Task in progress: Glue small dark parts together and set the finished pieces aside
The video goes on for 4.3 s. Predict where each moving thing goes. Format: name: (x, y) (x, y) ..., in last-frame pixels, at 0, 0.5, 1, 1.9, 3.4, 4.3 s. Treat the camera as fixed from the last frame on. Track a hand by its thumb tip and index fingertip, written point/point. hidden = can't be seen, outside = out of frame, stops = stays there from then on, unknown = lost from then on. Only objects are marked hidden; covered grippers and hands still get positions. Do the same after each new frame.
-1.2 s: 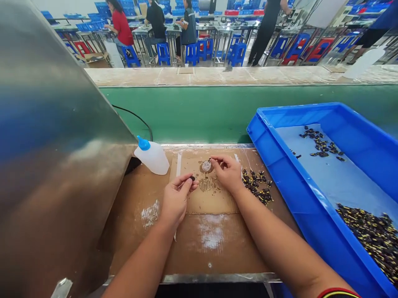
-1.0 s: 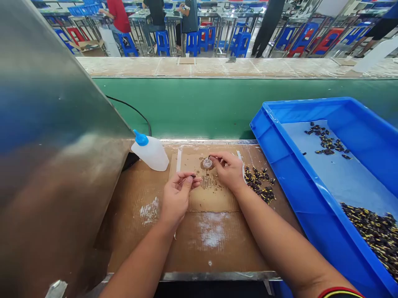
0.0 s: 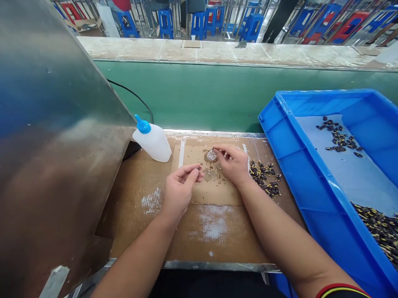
small dark round disc: (200, 168) (196, 166) (195, 167) (197, 171) (204, 174) (212, 171)
small black and yellow part: (214, 150) (222, 146) (221, 151) (210, 178) (208, 177) (215, 172)
left hand: (199, 169)/(199, 167) (197, 168)/(194, 167) (196, 168)/(192, 168) (197, 171)/(194, 169) (204, 176)/(201, 172) (213, 182)/(210, 170)
right hand: (216, 150)/(213, 148) (224, 149)/(223, 148) (225, 151)/(225, 149) (214, 186)/(213, 178) (215, 182)/(210, 180) (224, 179)/(219, 178)

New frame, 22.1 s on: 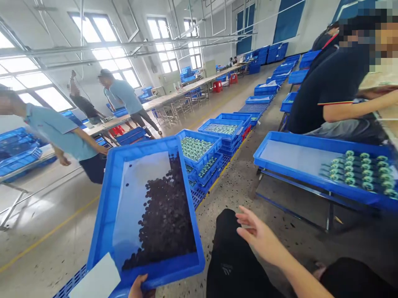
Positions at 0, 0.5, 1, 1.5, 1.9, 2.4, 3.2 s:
blue tray of dark discs: (148, 214) (223, 173) (256, 160) (246, 164) (244, 163) (244, 173) (274, 150)
handful of dark discs: hidden hidden hidden hidden hidden (255, 202) (350, 150)
left hand: (152, 269)/(146, 269) (217, 227)/(211, 224) (248, 212)/(242, 209) (254, 220)/(245, 215) (249, 216)/(239, 210) (250, 222)/(245, 218) (274, 197)/(266, 195)
right hand: (239, 223)/(239, 205) (278, 229)/(276, 207) (313, 221)/(307, 203) (280, 205)/(292, 193) (242, 206)/(255, 196) (249, 195)/(250, 194) (345, 142)/(348, 140)

